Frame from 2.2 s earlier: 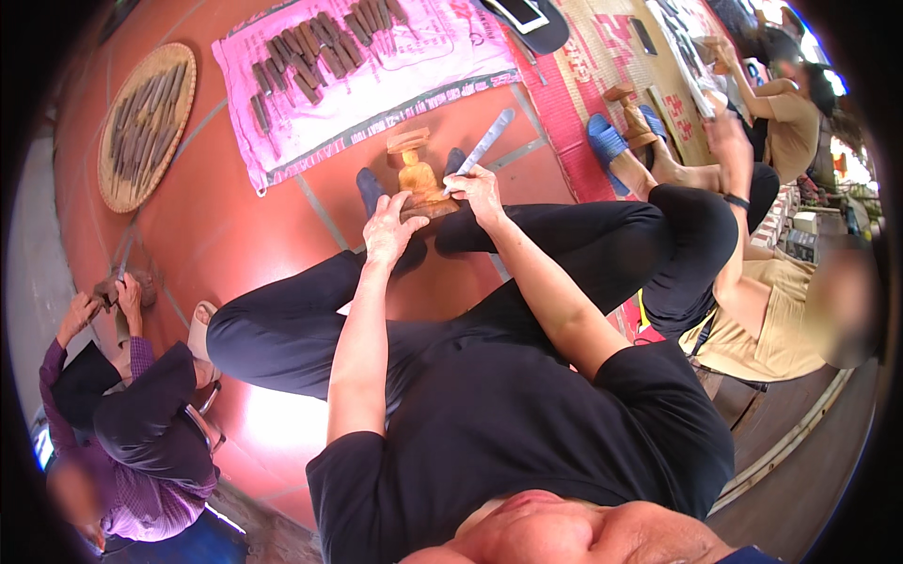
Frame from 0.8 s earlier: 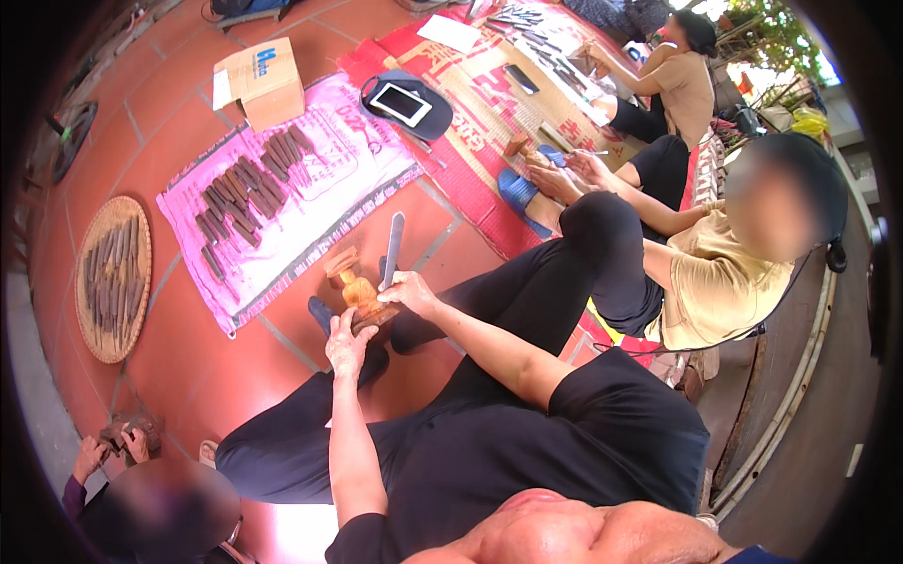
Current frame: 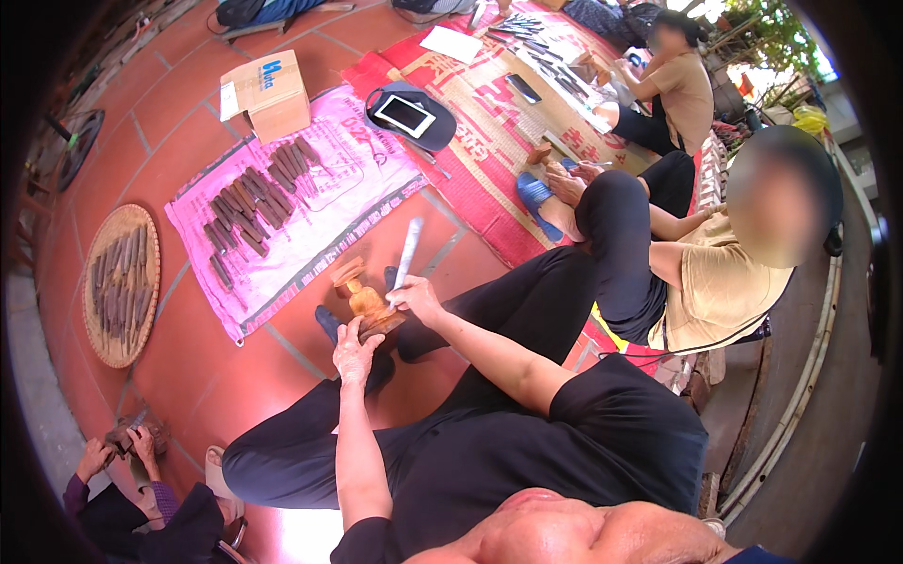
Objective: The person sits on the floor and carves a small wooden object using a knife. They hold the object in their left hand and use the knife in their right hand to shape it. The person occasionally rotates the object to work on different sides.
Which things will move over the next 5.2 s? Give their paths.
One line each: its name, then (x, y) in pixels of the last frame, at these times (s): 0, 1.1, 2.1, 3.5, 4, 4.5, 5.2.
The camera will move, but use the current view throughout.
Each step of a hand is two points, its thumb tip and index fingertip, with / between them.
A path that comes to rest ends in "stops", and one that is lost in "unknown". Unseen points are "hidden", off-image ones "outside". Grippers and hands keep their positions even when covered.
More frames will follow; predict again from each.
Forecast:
flat metal carving knife: (406, 257) (407, 252) (401, 257) (431, 266) (416, 263) (419, 260) (413, 265)

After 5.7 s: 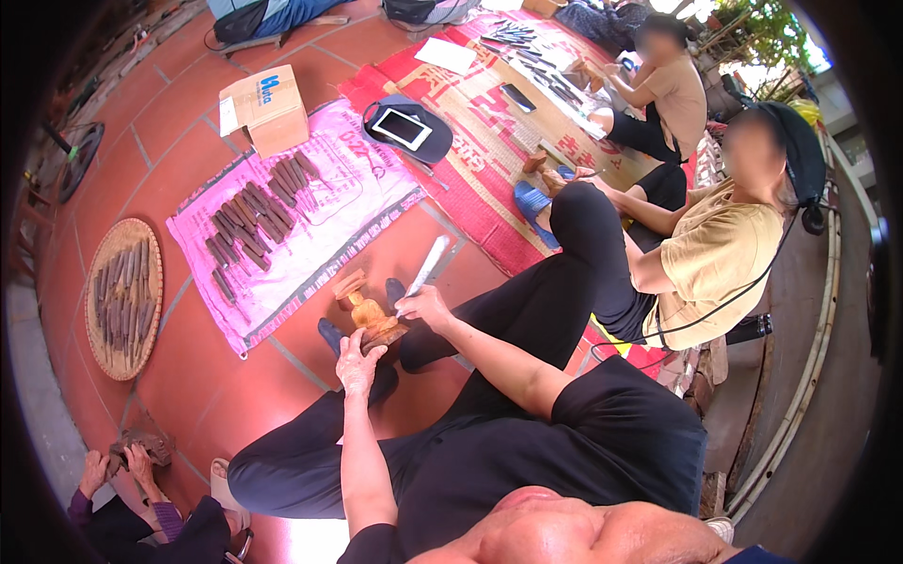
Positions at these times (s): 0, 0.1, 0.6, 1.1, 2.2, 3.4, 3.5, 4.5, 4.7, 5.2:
flat metal carving knife: (425, 269) (429, 269) (415, 268) (422, 264) (417, 265) (406, 270) (406, 270) (412, 267) stops

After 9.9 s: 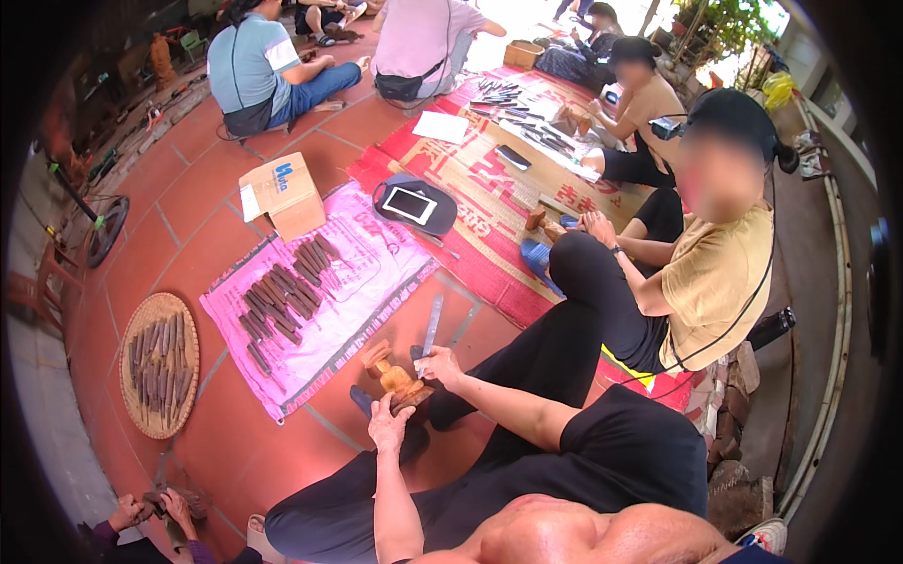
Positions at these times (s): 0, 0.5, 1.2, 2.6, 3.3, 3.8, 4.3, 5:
flat metal carving knife: (430, 330) (423, 366) (440, 337) (431, 343) (437, 338) stops
right hand: (415, 364)/(417, 361) (417, 379)/(421, 377) (420, 373)/(425, 372) (414, 380)/(421, 380) (417, 375)/(424, 374) (418, 375)/(423, 375) (417, 375)/(423, 375) (417, 367)/(421, 366)

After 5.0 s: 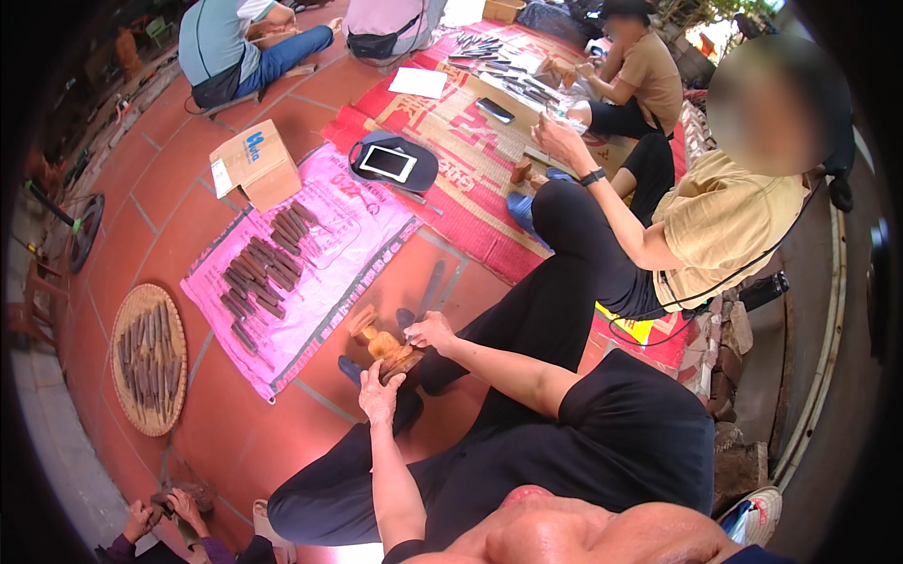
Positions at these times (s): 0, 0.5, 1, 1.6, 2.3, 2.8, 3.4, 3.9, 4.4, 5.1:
flat metal carving knife: (427, 295) (424, 295) (410, 300) (427, 290) (428, 294) (421, 300) (423, 289) (418, 292) (411, 294) (412, 301)

